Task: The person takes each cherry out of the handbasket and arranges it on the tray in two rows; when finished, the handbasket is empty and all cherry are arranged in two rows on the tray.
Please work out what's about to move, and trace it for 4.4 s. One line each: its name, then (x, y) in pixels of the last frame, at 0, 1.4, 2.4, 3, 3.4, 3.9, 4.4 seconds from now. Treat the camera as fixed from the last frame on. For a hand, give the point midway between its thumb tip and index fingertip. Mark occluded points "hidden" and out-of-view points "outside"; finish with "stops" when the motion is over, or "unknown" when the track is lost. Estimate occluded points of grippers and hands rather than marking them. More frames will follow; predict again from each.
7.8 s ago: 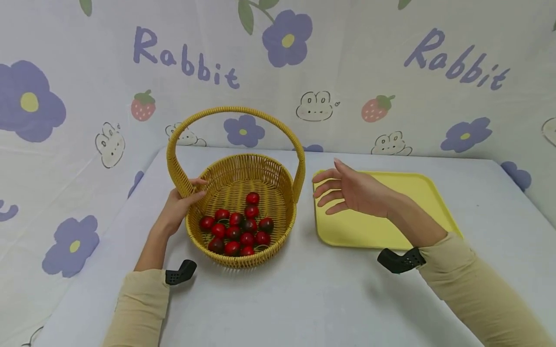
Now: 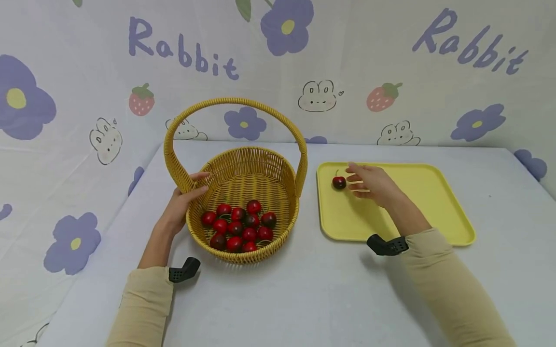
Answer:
red cherry with stem: (254, 206) (254, 206) (254, 206) (254, 204) (257, 181) (261, 169) (254, 177)
right hand: (346, 168) (278, 193) (256, 190) (255, 201) (256, 187) (258, 175) (257, 176)

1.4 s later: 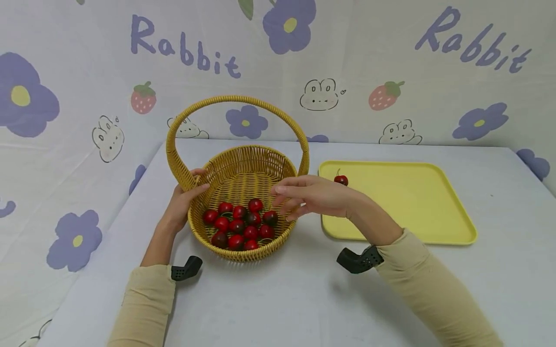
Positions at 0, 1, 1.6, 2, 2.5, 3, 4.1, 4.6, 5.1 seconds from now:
red cherry with stem: (255, 205) (255, 205) (256, 203) (259, 180) (263, 168) (256, 176) (317, 211) (349, 199) (363, 187)
right hand: (280, 192) (258, 189) (256, 200) (258, 186) (259, 174) (259, 174) (314, 207) (344, 195) (359, 182)

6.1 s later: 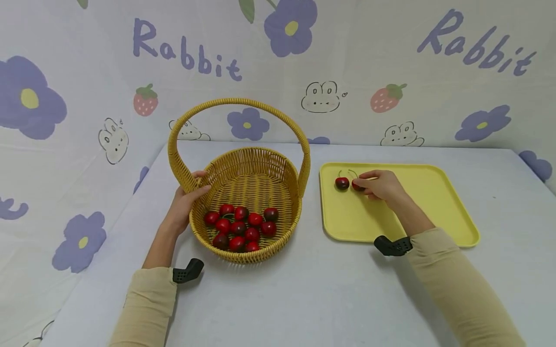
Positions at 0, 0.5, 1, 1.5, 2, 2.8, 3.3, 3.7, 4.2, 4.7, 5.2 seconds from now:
right hand: (355, 180) (353, 179) (353, 179) (361, 172) (362, 167) (310, 194) (269, 193) (261, 189) (266, 193) (265, 198) (263, 191)

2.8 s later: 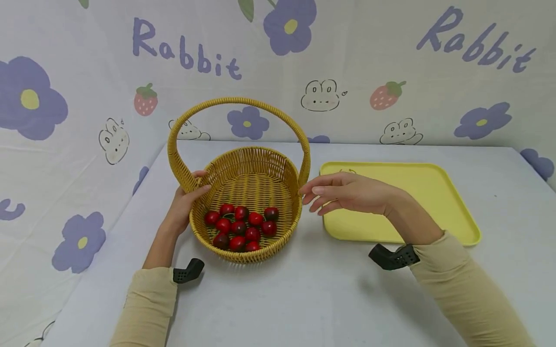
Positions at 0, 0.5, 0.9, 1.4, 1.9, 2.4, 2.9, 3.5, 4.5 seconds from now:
dark red cherry with stem: (271, 214) (271, 214) (271, 214) (271, 214) (272, 213) (270, 206) (259, 201) (266, 214) (325, 212)
right hand: (310, 192) (268, 192) (261, 189) (266, 193) (264, 199) (262, 191) (254, 186) (261, 198) (319, 207)

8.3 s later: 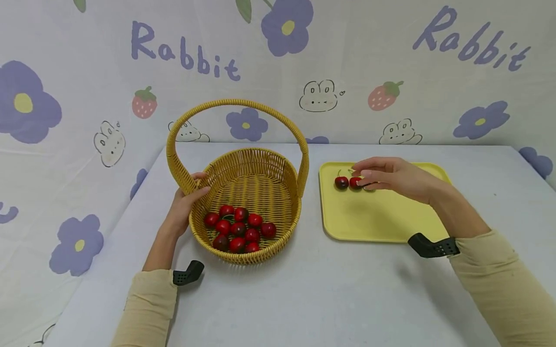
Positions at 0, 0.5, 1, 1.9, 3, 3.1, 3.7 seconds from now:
red cherry with stem: (268, 229) (268, 229) (268, 229) (268, 229) (266, 216) (266, 213) (307, 203)
right hand: (355, 174) (318, 196) (277, 206) (268, 216) (269, 213) (270, 213) (307, 202)

